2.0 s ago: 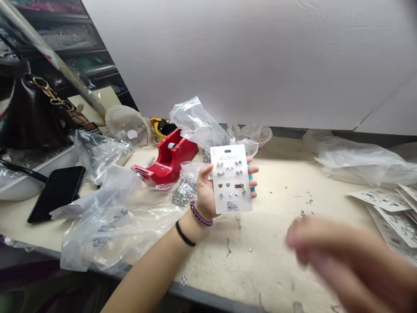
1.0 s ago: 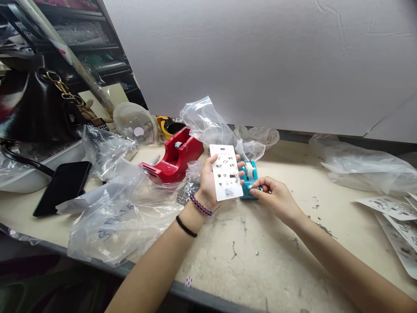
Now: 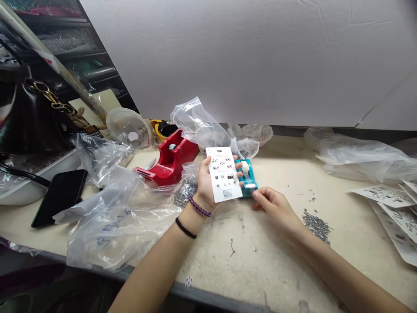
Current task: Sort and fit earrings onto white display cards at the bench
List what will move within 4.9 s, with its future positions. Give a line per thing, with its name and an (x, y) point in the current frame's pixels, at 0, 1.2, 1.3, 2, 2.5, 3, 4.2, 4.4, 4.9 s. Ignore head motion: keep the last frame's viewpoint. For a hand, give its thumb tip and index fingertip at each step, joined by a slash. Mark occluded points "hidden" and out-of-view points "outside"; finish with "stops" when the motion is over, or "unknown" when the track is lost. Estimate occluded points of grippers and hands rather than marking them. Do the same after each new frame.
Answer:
white earring display card: (224, 174) (235, 186) (235, 186) (258, 171) (262, 172) (261, 173) (226, 155) (229, 155) (230, 157)
left hand: (213, 156)/(237, 155) (229, 162)/(250, 168) (228, 162)/(250, 166) (240, 164)/(260, 162) (268, 188)/(266, 184) (272, 191)/(262, 183) (241, 165)/(228, 155) (244, 166)/(231, 156) (243, 167)/(231, 157)
right hand: (253, 192)/(253, 198) (238, 198)/(247, 200) (238, 198)/(246, 199) (267, 200)/(267, 216) (273, 201)/(274, 216) (268, 202)/(270, 219) (249, 183)/(251, 184) (254, 180)/(255, 179) (250, 177)/(249, 182)

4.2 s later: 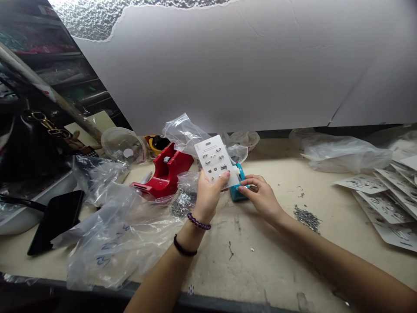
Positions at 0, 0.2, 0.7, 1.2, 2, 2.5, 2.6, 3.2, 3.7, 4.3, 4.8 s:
white earring display card: (216, 163) (216, 162) (216, 164) (218, 165) (251, 205) (263, 220) (263, 220) (260, 216) stops
left hand: (230, 171)/(218, 163) (232, 171)/(222, 163) (233, 172)/(222, 164) (234, 173)/(224, 166) (265, 196)/(262, 185) (266, 199)/(261, 195) (265, 198)/(260, 195) (267, 207)/(268, 205) (266, 208)/(269, 210) (264, 208)/(265, 212) (266, 209)/(262, 211)
right hand: (241, 186)/(243, 187) (244, 183)/(246, 182) (241, 181)/(241, 186) (246, 193)/(248, 202) (306, 210)/(304, 189) (284, 212)/(281, 215) (281, 210)/(278, 213) (277, 210)/(273, 212) (276, 209)/(271, 212) (278, 213)/(272, 205) (274, 212)/(272, 213)

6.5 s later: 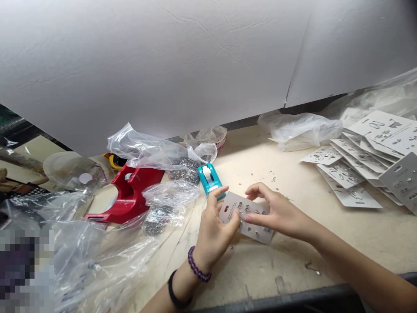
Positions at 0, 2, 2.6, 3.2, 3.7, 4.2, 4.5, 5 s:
white earring display card: (246, 217) (257, 158) (257, 158) (257, 158) (257, 158) (251, 166) (274, 162) (256, 136)
translucent white plastic bag: (301, 130) (301, 130) (305, 124) (288, 156) (258, 132) (258, 136) (252, 135) (258, 139)

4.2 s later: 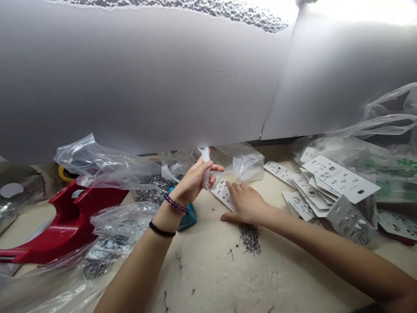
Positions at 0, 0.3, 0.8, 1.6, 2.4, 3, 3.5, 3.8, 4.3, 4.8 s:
white earring display card: (225, 195) (245, 196) (233, 163) hidden hidden hidden hidden hidden hidden hidden
white earring display card: (279, 172) (279, 172) (279, 172) (235, 179) hidden hidden hidden hidden hidden hidden
white earring display card: (341, 179) (341, 179) (341, 179) (341, 179) (316, 149) hidden hidden hidden hidden hidden
white earring display card: hidden hidden hidden hidden hidden hidden (272, 168) (227, 188) (232, 185) hidden
white earring display card: (350, 223) (350, 223) (350, 223) (350, 223) (350, 223) (350, 223) (350, 223) (350, 223) (381, 238) (229, 185)
left hand: (214, 161)/(214, 154) (203, 159)/(206, 160) (219, 162)/(223, 164) (211, 161)/(215, 159) (214, 161)/(217, 158) (217, 163)/(220, 159) (218, 164)/(222, 160) (221, 167)/(223, 161) (217, 163)/(218, 157) (215, 164)/(216, 158)
right hand: (225, 214)/(227, 182) (263, 200)/(245, 185) (239, 153)/(240, 156) (238, 184)/(231, 166) (325, 157)/(321, 148) (272, 179)/(271, 162) (291, 166)/(281, 159) (226, 205)/(221, 180) (372, 218)/(383, 234) (249, 201)/(241, 193)

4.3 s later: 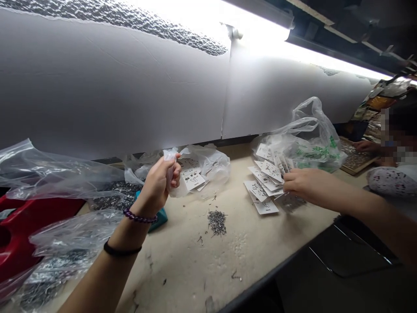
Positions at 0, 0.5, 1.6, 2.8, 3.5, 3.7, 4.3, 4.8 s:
translucent white plastic bag: (203, 169) (200, 165) (195, 165) (199, 166) (200, 164) (202, 167) (200, 159) (199, 166)
white earring display card: (291, 197) (191, 178) hidden hidden hidden hidden hidden hidden
white earring display card: hidden hidden (191, 166) (207, 169) (207, 169) (207, 169) hidden hidden
white earring display card: hidden hidden hidden hidden hidden (267, 171) (205, 171) hidden
right hand: (288, 186)/(296, 196) (213, 191)/(206, 186) (204, 167)/(199, 166) (264, 167)/(265, 172) (235, 178)/(239, 165) (276, 164)/(277, 175) (205, 183)/(202, 172) (241, 160)/(233, 154)

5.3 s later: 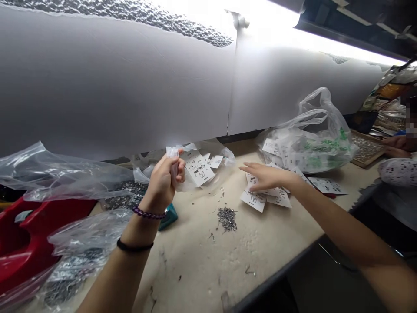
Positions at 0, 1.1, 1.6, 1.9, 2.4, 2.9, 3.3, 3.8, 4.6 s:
white earring display card: (254, 180) (198, 172) hidden hidden hidden hidden hidden hidden hidden
white earring display card: hidden (232, 151) (198, 171) hidden hidden hidden hidden hidden hidden
white earring display card: hidden hidden (262, 182) (219, 168) (201, 172) hidden hidden hidden hidden
white earring display card: (253, 199) (253, 199) (261, 198) (265, 197) (272, 196) (196, 164) (196, 173) (196, 173) hidden
white earring display card: (307, 184) (307, 184) (307, 184) (307, 184) (307, 184) (307, 184) (307, 184) (285, 167) (189, 157)
left hand: (181, 159)/(182, 152) (183, 159)/(185, 154) (182, 161)/(185, 153) (184, 161)/(186, 154) (184, 160)/(186, 153) (181, 160)/(182, 153) (181, 160)/(181, 153) (179, 160)/(179, 153) (168, 156)/(170, 145)
right hand: (248, 190)/(238, 169) (252, 165)/(239, 156) (258, 190)/(248, 178) (229, 174)/(214, 168) (264, 204)/(258, 190) (198, 183)/(183, 182) (268, 171)/(268, 162) (291, 170)/(286, 176) (191, 147)/(185, 148)

